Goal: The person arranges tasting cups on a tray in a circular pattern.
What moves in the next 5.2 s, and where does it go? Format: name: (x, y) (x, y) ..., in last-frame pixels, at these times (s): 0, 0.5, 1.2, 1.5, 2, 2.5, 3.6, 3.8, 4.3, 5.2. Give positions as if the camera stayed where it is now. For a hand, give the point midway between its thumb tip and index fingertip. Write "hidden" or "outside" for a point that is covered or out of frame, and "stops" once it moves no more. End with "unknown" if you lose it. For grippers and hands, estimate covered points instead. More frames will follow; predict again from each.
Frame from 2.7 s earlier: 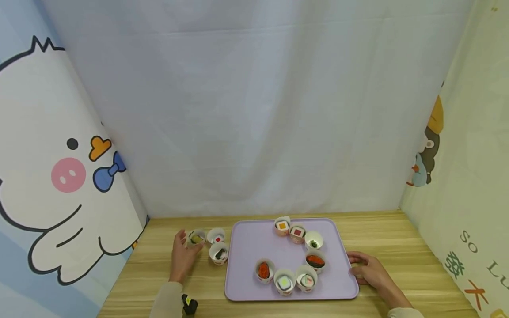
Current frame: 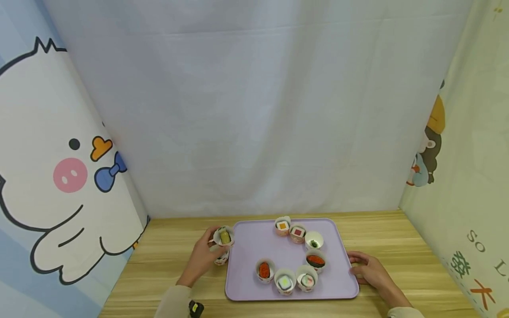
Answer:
paper cup with yellow sushi: (224, 238) (240, 241) (253, 246) (256, 249) stops
left hand: (225, 232) (238, 235) (251, 241) (254, 244) (256, 244) (253, 242) (232, 240) (226, 240) (215, 242) (219, 245)

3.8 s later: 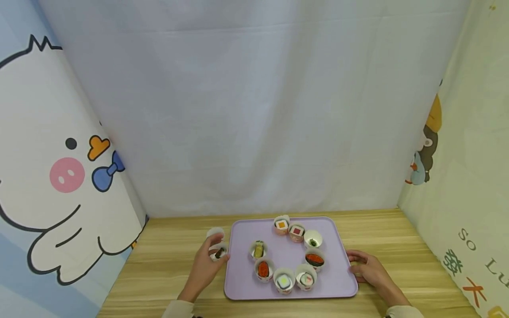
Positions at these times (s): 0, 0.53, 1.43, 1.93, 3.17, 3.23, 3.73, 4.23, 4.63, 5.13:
paper cup with dark-banded sushi: (219, 253) (219, 253) (218, 252) (218, 253) (226, 238) (228, 237) (236, 230) (245, 226) (250, 223) (258, 224)
left hand: (225, 239) (214, 241) (218, 244) (220, 246) (229, 232) (230, 231) (237, 225) (245, 220) (250, 218) (257, 219)

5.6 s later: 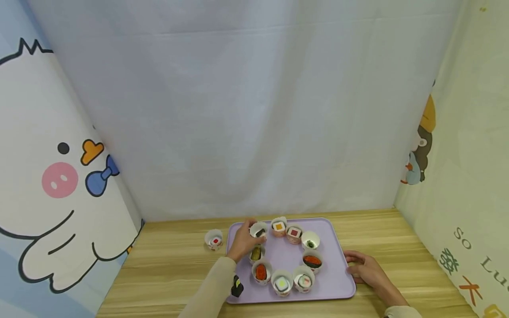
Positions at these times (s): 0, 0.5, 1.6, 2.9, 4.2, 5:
left hand: (258, 226) (258, 228) (251, 227) (223, 224) (213, 231) (218, 227)

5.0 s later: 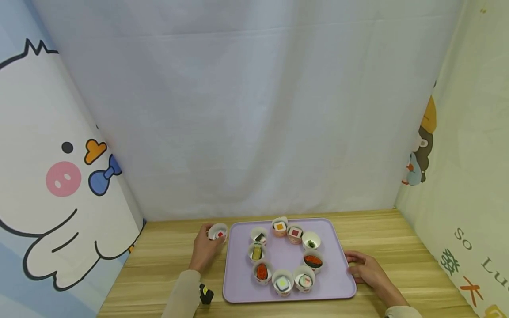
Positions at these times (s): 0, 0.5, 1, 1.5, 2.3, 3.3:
paper cup with red-dot sushi: (218, 233) (233, 222) (246, 217) (256, 215) (262, 220) (263, 225)
left hand: (219, 226) (233, 216) (245, 212) (255, 210) (262, 214) (259, 220)

